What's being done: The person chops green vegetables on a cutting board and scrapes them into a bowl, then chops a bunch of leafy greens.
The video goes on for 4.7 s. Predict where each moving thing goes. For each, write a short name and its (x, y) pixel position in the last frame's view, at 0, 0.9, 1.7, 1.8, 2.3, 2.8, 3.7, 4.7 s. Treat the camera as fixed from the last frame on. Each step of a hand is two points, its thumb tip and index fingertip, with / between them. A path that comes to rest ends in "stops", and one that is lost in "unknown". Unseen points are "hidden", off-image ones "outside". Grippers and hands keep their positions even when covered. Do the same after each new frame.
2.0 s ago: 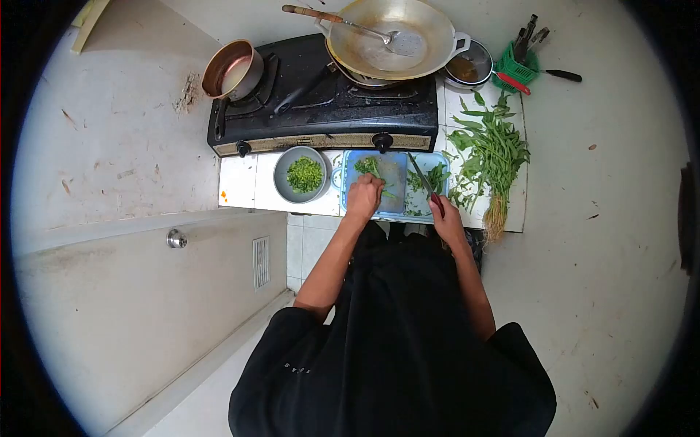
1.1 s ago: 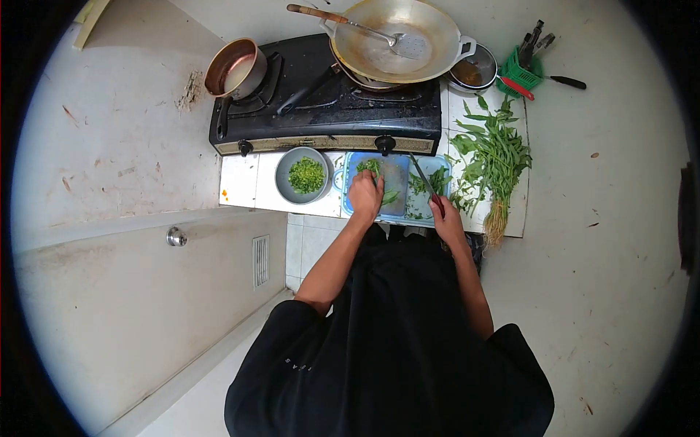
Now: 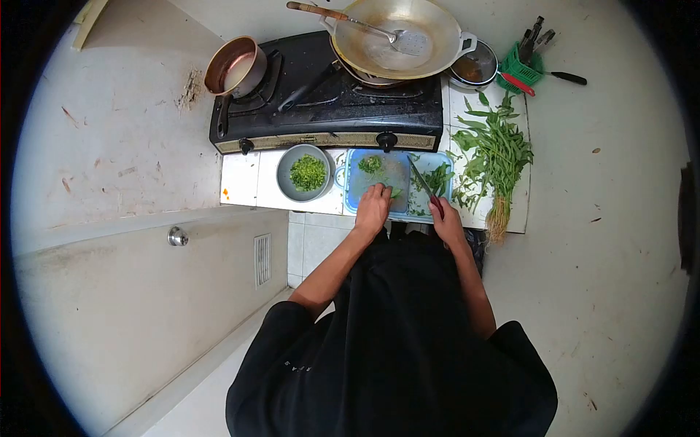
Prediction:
kitchen knife with dark red handle: (424, 184) (412, 198) (410, 200) (411, 198) (418, 188) (417, 189) (392, 181) (395, 187)
small bunch of green leaves: (392, 193) (388, 188) (387, 186) (386, 184) (377, 194) (370, 192) (358, 189) (365, 182)
left hand: (387, 197)/(388, 186) (384, 191)/(384, 187) (382, 192)/(382, 190) (381, 187)/(380, 186) (376, 187)/(383, 185) (374, 184)/(374, 180) (359, 183)/(360, 176) (364, 178)/(363, 174)
right hand: (430, 202)/(434, 202) (423, 211)/(429, 211) (419, 212)/(426, 211) (420, 212)/(426, 210) (427, 205)/(431, 204) (426, 205)/(430, 204) (404, 191)/(410, 188) (406, 201)/(412, 199)

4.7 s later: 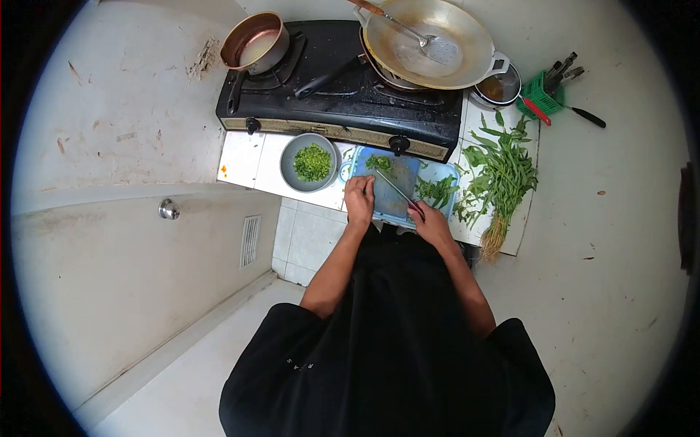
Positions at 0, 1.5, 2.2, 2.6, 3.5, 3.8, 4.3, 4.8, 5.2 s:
kitchen knife with dark red handle: (400, 192) (394, 187) (389, 195) (387, 190) (388, 184) (384, 192) stops
right hand: (409, 208)/(415, 206) (401, 201)/(407, 201) (397, 208)/(403, 208) (395, 203)/(400, 203) (395, 199)/(401, 200) (392, 208)/(399, 209) stops

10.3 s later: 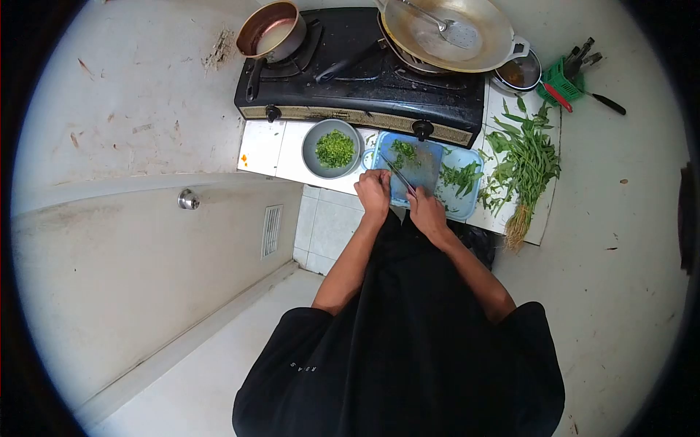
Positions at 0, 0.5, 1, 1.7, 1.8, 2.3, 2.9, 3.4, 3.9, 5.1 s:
kitchen knife with dark red handle: (401, 179) (401, 179) (401, 183) (398, 183) (397, 182) (396, 185) (397, 195) (428, 176) (483, 187) (461, 175)
small bunch of green leaves: hidden hidden hidden hidden hidden hidden hidden (460, 176) (463, 173) (409, 177)
left hand: (387, 172)/(386, 172) (387, 172)/(386, 171) (386, 172)/(386, 173) (382, 177)/(381, 169) (383, 176)/(381, 169) (384, 176)/(381, 172) (368, 179)/(366, 174) (398, 169)/(398, 165) (465, 172)/(459, 167) (394, 172)/(392, 170)
right hand: (409, 192)/(417, 191) (409, 195)/(417, 194) (410, 199)/(417, 197) (406, 198)/(415, 196) (405, 196)/(414, 194) (406, 196)/(414, 194) (408, 207)/(417, 206) (432, 195)/(439, 195) (480, 207)/(481, 209) (462, 193)/(464, 193)

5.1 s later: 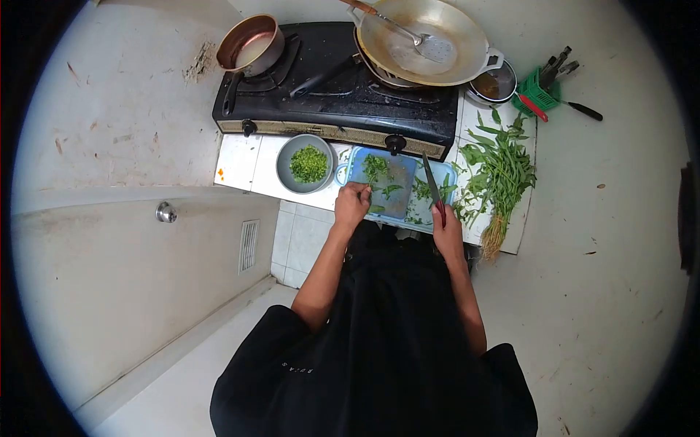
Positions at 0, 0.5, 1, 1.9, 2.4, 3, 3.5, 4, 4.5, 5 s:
small bunch of green leaves: (382, 191) (380, 191) (382, 192) (384, 199) (384, 198) (395, 186) (389, 188) (392, 191) (392, 189) (387, 193)
left hand: (367, 187)/(365, 184) (368, 181)/(369, 177) (370, 189)/(370, 181) (374, 208)/(377, 202) (373, 208)/(377, 201) (390, 187)/(390, 180) (385, 191)/(380, 184) (387, 198)/(387, 194) (385, 195)/(389, 187) (382, 191)/(387, 187)

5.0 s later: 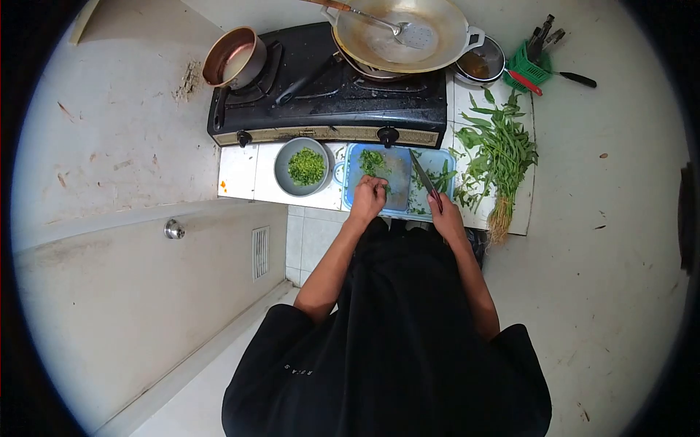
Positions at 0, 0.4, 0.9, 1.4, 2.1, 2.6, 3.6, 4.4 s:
kitchen knife with dark red handle: (427, 181) (423, 180) (422, 179) (422, 178) (405, 198) (405, 205) (408, 198) (402, 198)
right hand: (429, 195)/(434, 197) (426, 193)/(431, 195) (424, 191)/(429, 193) (424, 189)/(429, 192) (415, 213)/(423, 211) (411, 218)/(419, 219) stops

